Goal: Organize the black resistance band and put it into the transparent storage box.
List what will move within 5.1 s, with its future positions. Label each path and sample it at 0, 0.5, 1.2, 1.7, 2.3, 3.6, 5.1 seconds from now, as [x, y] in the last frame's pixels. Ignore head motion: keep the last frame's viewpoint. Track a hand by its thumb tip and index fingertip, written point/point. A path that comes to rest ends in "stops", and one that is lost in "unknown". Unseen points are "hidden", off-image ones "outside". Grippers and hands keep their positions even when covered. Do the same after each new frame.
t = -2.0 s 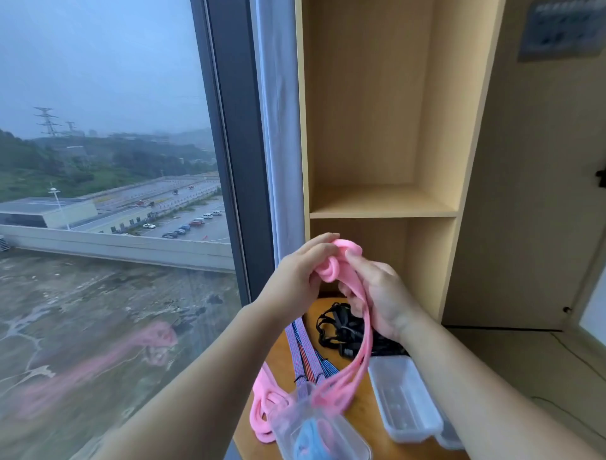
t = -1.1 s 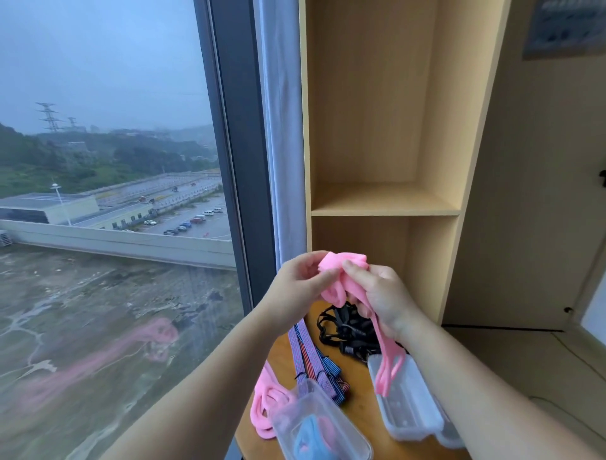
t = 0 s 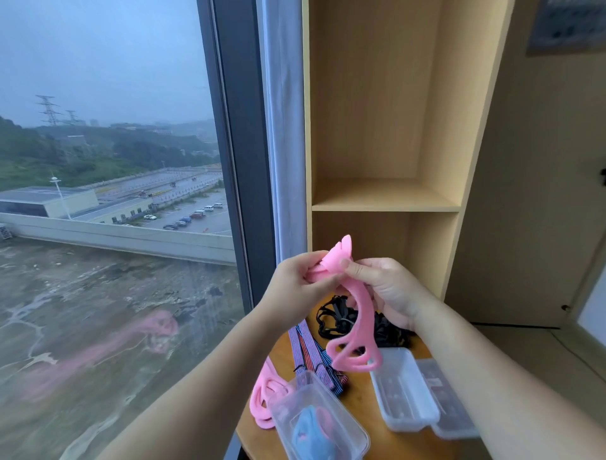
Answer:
pink resistance band: [350, 289] [355, 294] [351, 293] [351, 302] [336, 288] [333, 285] [318, 305]
left hand: [345, 274]/[348, 265] [341, 284]/[337, 254] [336, 283]/[335, 257] [335, 288]/[342, 268] [343, 294]/[331, 267] [336, 275]/[330, 280] [316, 295]/[323, 293]
right hand: [337, 264]/[332, 280] [339, 265]/[338, 290] [344, 256]/[336, 284] [340, 285]/[335, 287] [336, 283]/[343, 302] [341, 309]/[332, 285] [330, 316]/[319, 292]

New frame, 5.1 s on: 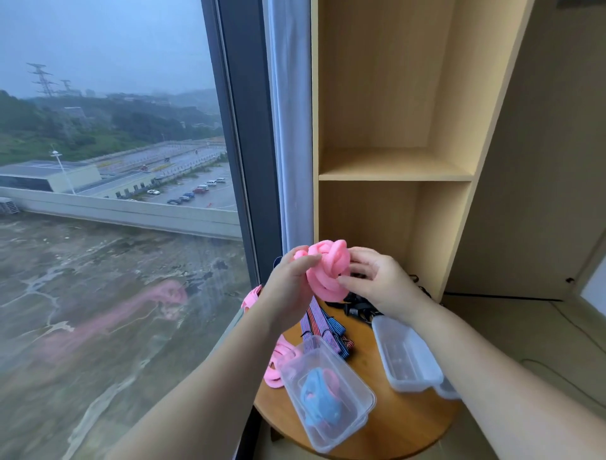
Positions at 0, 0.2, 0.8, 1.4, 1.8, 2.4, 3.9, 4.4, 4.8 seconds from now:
pink resistance band: [328, 269] [329, 297] [324, 385] [327, 396] [322, 392] stops
transparent box lid: [447, 387] [447, 387] [447, 387] [447, 387] [447, 387] [475, 350] [365, 325] [325, 381] [328, 386]
left hand: [326, 260]/[332, 259] [319, 291]/[325, 288] [321, 367]/[312, 355] [326, 367]/[319, 354] [399, 358]/[401, 345] [432, 355]/[433, 347] [329, 329]/[315, 309] [293, 385]/[282, 368] [291, 389]/[292, 367]
right hand: [339, 281]/[329, 258] [326, 310]/[319, 281] [321, 396]/[340, 381] [353, 372]/[353, 371] [478, 372]/[473, 373] [491, 375]/[494, 381] [396, 335]/[385, 327] [349, 354]/[347, 364] [358, 362]/[350, 362]

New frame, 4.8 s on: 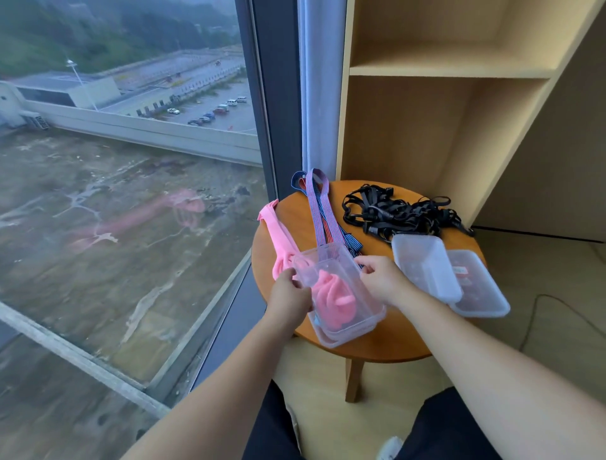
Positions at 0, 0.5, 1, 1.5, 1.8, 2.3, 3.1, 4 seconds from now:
transparent storage box: [339, 299] [339, 299] [339, 299] [339, 299] [337, 299] [334, 300] [333, 296] [327, 290]
transparent box lid: [339, 289] [339, 292] [339, 295] [338, 295] [337, 294] [333, 292] [333, 289] [327, 283]
left hand: [302, 292]/[305, 275] [302, 267]/[304, 276] [301, 269]/[302, 263] [297, 256]/[304, 262] [303, 266]/[295, 272] [305, 297]/[302, 286] [304, 281]/[310, 299] [305, 251]/[299, 253]
right hand: [373, 275]/[365, 274] [352, 256]/[363, 260] [358, 260]/[352, 244] [350, 255]/[349, 243] [348, 253]/[353, 242] [351, 276]/[358, 259] [354, 279]/[362, 258] [364, 262]/[364, 276]

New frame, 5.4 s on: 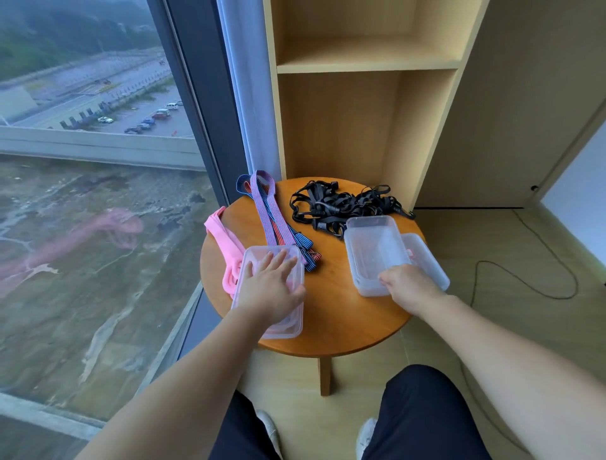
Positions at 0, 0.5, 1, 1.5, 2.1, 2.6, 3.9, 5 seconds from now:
pink resistance band: hidden hidden hidden hidden hidden [217, 245] [220, 235] [232, 158]
transparent storage box: [272, 296] [268, 297] [259, 303] [260, 302] [256, 286] stops
transparent box lid: [271, 288] [267, 290] [258, 296] [259, 295] [256, 282] stops
transparent storage box: [377, 252] [366, 246] [327, 291] [325, 293] [324, 285] stops
left hand: [302, 282]/[296, 253] [299, 285]/[293, 255] [291, 287]/[284, 258] [284, 276]/[291, 258] [265, 267]/[269, 251] [191, 258]/[196, 249] [182, 245]/[192, 240] [199, 193]/[204, 186]
right hand: [388, 282]/[391, 294] [374, 284]/[369, 285] [329, 319]/[328, 323] [315, 325]/[328, 325] [330, 270]/[344, 287] [238, 226]/[249, 234] [222, 225]/[226, 220] [229, 148]/[226, 136]

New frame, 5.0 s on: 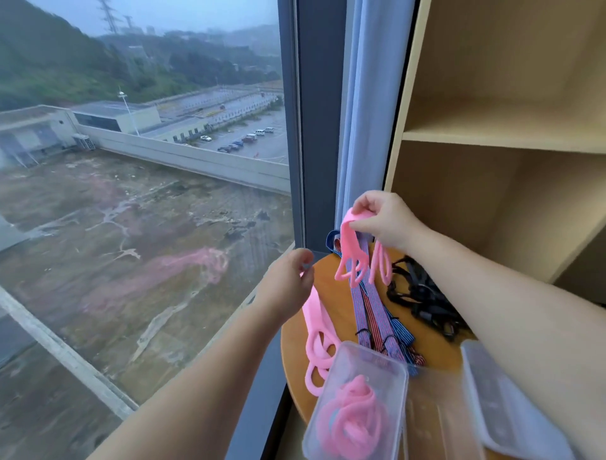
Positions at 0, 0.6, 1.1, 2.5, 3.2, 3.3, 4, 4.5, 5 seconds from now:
pink resistance band: [358, 242] [428, 239] [486, 258] outside outside outside outside outside outside
left hand: [308, 266]/[313, 257] [416, 277]/[400, 266] [457, 263]/[454, 280] outside outside/[569, 160] outside/[570, 156] outside/[601, 190] [540, 219]/[558, 162] outside/[563, 178]
right hand: [351, 225]/[353, 215] [434, 197]/[444, 195] [498, 238]/[504, 241] outside outside/[550, 167] outside/[520, 209] [582, 183]/[547, 217] outside/[521, 234] [571, 200]/[539, 223]

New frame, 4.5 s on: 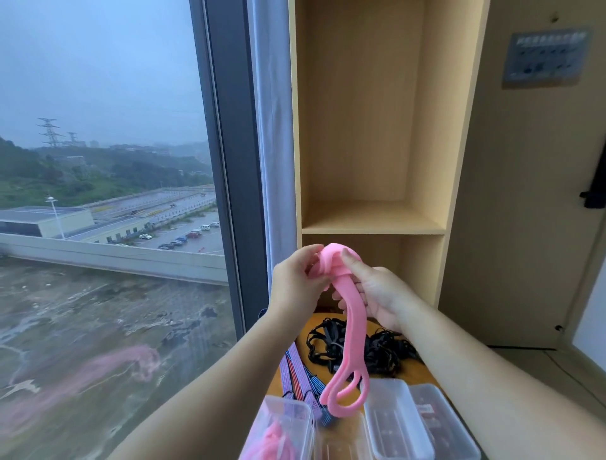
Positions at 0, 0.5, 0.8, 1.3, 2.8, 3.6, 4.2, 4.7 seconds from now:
pink resistance band: [348, 299] [349, 291] [352, 294] [355, 307] [344, 311] [336, 311] [327, 312] [323, 309]
left hand: [333, 277]/[330, 249] [347, 279]/[336, 256] [340, 268]/[339, 255] [342, 280]/[344, 269] [330, 297]/[326, 278] [324, 305]/[320, 269] [314, 300]/[320, 260] [319, 303]/[306, 286]
right hand: [340, 249]/[329, 286] [335, 266]/[332, 278] [331, 256]/[331, 279] [326, 256]/[331, 285] [321, 269]/[322, 298] [319, 275]/[311, 294] [316, 273]/[334, 304] [314, 298]/[316, 303]

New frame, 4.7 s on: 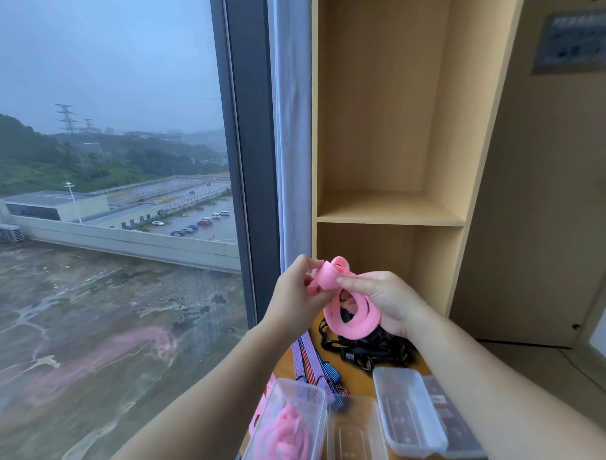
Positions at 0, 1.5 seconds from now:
pink resistance band: [343, 296] [363, 348]
left hand: [339, 290]/[326, 272] [377, 358]/[355, 340]
right hand: [334, 284]/[335, 289] [364, 341]/[365, 344]

